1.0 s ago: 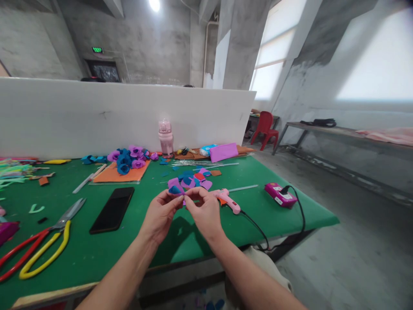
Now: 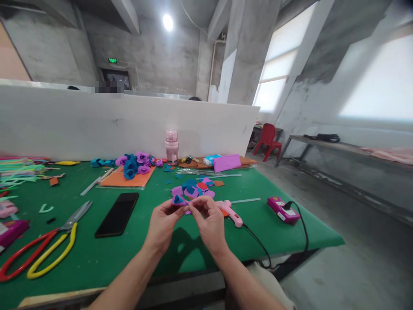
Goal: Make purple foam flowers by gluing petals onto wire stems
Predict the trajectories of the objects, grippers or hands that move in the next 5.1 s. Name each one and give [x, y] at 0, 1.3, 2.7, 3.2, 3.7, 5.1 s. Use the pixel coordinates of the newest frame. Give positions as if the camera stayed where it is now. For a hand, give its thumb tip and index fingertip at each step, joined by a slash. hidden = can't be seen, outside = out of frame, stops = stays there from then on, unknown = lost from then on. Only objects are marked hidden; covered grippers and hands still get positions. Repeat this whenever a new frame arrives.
purple and blue foam flower on wire stem: [179, 201] [190, 206] [190, 205] [186, 202] [193, 196] [176, 197]
left hand: [189, 207]/[188, 203] [190, 212]/[190, 209] [193, 211]/[191, 212] [194, 212]/[191, 214] [189, 205]/[188, 203] [179, 205]/[177, 204]
right hand: [192, 207]/[192, 205] [192, 209]/[186, 206] [205, 194]/[191, 199] [191, 207]/[189, 203] [195, 203]/[193, 205] [232, 218]/[234, 218]

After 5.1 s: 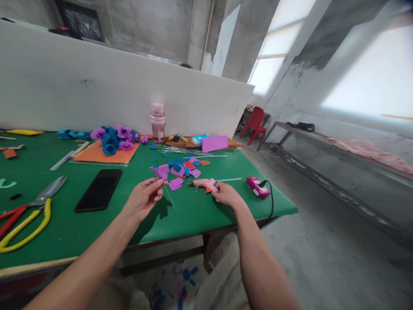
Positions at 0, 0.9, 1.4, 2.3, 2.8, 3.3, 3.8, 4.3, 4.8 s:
pink hot glue gun: [207, 184] [187, 177] stops
right hand: [214, 194]/[216, 194] [190, 184]/[187, 186] [187, 188]/[184, 191] [187, 187]/[184, 192] [187, 187]/[185, 193] [187, 187]/[185, 191] [188, 187]/[185, 191] [188, 187]/[186, 192] [190, 186]/[189, 191]

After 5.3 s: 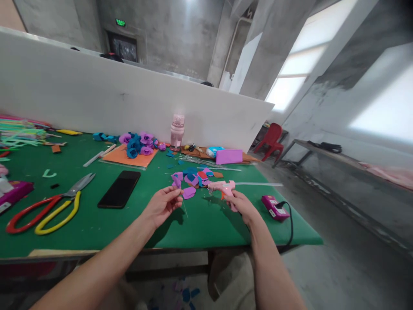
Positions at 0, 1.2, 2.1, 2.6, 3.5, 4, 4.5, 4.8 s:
purple and blue foam flower on wire stem: [177, 181] [179, 183] [180, 182] [178, 184] [187, 189] [189, 188] [193, 186] [194, 187]
pink hot glue gun: [223, 188] [229, 198] stops
left hand: [181, 191]/[179, 190] [185, 194]/[185, 193] [188, 195]/[186, 195] [185, 194]/[183, 193] [191, 199]/[189, 200] [191, 199]/[191, 200] [194, 202]/[192, 203] [194, 203]/[193, 205]
right hand: [224, 196]/[225, 198] [194, 195]/[187, 189] [194, 196]/[187, 191] [205, 189]/[197, 183] [203, 186]/[194, 185] [197, 191]/[191, 195] [196, 192]/[190, 197] [193, 195]/[189, 198]

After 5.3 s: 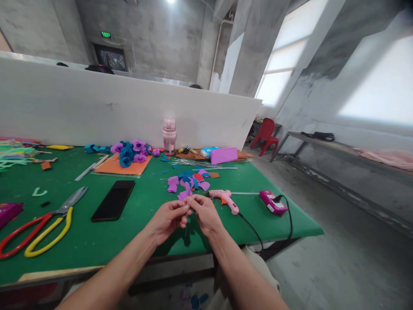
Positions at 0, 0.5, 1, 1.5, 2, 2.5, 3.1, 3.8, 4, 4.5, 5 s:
purple and blue foam flower on wire stem: [188, 189] [181, 190] [185, 192] [183, 196] [182, 197] [183, 197] [175, 199] [162, 176] [158, 175] [168, 170] [167, 174]
pink hot glue gun: [225, 197] [225, 197] [225, 197] [225, 197] [225, 197] [225, 197] [225, 197] [223, 195] [226, 192] [221, 191] [216, 188]
left hand: [190, 207]/[189, 210] [185, 202]/[184, 203] [189, 205]/[187, 205] [189, 206]/[189, 206] [187, 204]/[186, 205] [191, 208]/[191, 209] [174, 198]/[177, 196] [169, 187]/[167, 187] [165, 187]/[164, 187] [164, 186]/[163, 188] [166, 189]/[164, 189]
right hand: [186, 199]/[186, 205] [192, 196]/[191, 198] [187, 199]/[186, 201] [188, 200]/[186, 204] [189, 198]/[184, 196] [186, 201]/[187, 203] [197, 194]/[193, 197] [231, 206]/[233, 209] [234, 201]/[236, 205] [227, 199]/[227, 200] [218, 189]/[218, 191]

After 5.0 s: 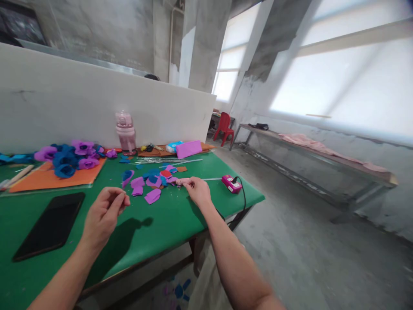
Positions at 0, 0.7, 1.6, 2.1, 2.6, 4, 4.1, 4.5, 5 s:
purple and blue foam flower on wire stem: [127, 178] [131, 187] [134, 196] [135, 199] hidden [140, 206] stops
purple foam petal: [153, 196] [149, 197] [145, 195] [153, 194] [149, 204] [160, 196] stops
scissors with red and yellow handles: outside outside outside outside outside hidden hidden [145, 246] [146, 246]
left hand: [128, 195]/[126, 196] [136, 196]/[136, 194] unknown
right hand: [186, 183]/[187, 185] [159, 194]/[158, 197] [159, 191]/[159, 192] [164, 192]/[166, 191] [154, 203]/[155, 202] [160, 195]/[163, 196] [160, 195]/[162, 196] [161, 194]/[161, 196] [163, 193]/[163, 194]

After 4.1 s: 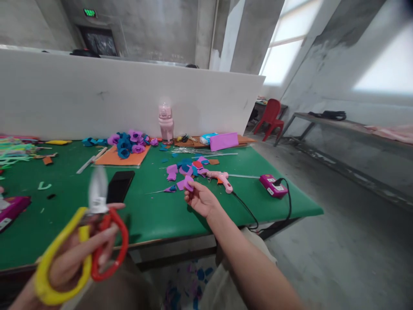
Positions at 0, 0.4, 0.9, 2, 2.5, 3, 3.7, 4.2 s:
right hand: [188, 182]/[189, 183] [189, 181]/[189, 183] [192, 181]/[191, 182] [185, 182]/[186, 185] [185, 184]/[185, 186] [184, 185]/[184, 185] [184, 186]/[183, 186] [183, 188]/[181, 187]

